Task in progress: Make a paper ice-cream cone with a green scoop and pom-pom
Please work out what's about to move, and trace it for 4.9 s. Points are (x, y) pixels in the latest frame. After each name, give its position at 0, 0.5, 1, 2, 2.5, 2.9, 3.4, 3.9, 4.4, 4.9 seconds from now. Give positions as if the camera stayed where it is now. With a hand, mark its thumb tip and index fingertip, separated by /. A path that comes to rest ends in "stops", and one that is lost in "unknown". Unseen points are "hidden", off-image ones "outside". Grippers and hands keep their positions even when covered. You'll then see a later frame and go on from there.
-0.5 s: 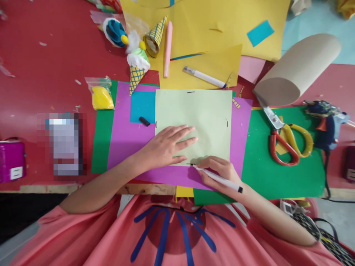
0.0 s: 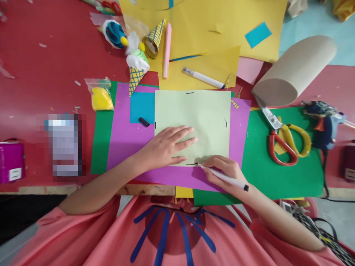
white marker with black tip: (223, 177) (248, 166) (254, 141) (225, 181) (243, 166) (242, 169) (245, 166) (217, 160) (230, 128) (211, 117)
pale green paper sheet: (192, 128) (192, 128) (192, 128) (192, 128) (192, 128) (192, 128) (194, 129) (203, 133) (211, 139) (210, 137)
left hand: (186, 156)/(196, 139) (186, 156)/(196, 140) (185, 156)/(195, 140) (185, 156)/(196, 139) (185, 156)/(196, 139) (186, 156)/(196, 139) (171, 134)/(176, 123) (170, 132)/(179, 121) (170, 135)/(181, 128) (167, 130)/(173, 129)
right hand: (203, 169)/(203, 169) (225, 154)/(225, 156) (234, 130)/(235, 131) (206, 173)/(204, 171) (222, 155)/(222, 157) (219, 158)/(219, 160) (218, 159)/(215, 154) (205, 163)/(203, 145) (218, 118)/(210, 118) (196, 110)/(199, 115)

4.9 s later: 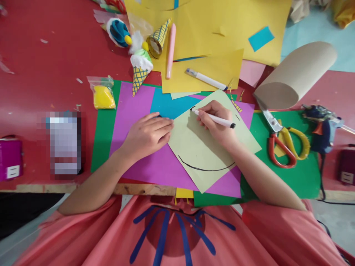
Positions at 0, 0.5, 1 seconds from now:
white marker with black tip: (214, 118) (203, 135) (200, 147)
right hand: (199, 111)/(201, 117) (187, 138)/(187, 138) (188, 157)/(188, 159)

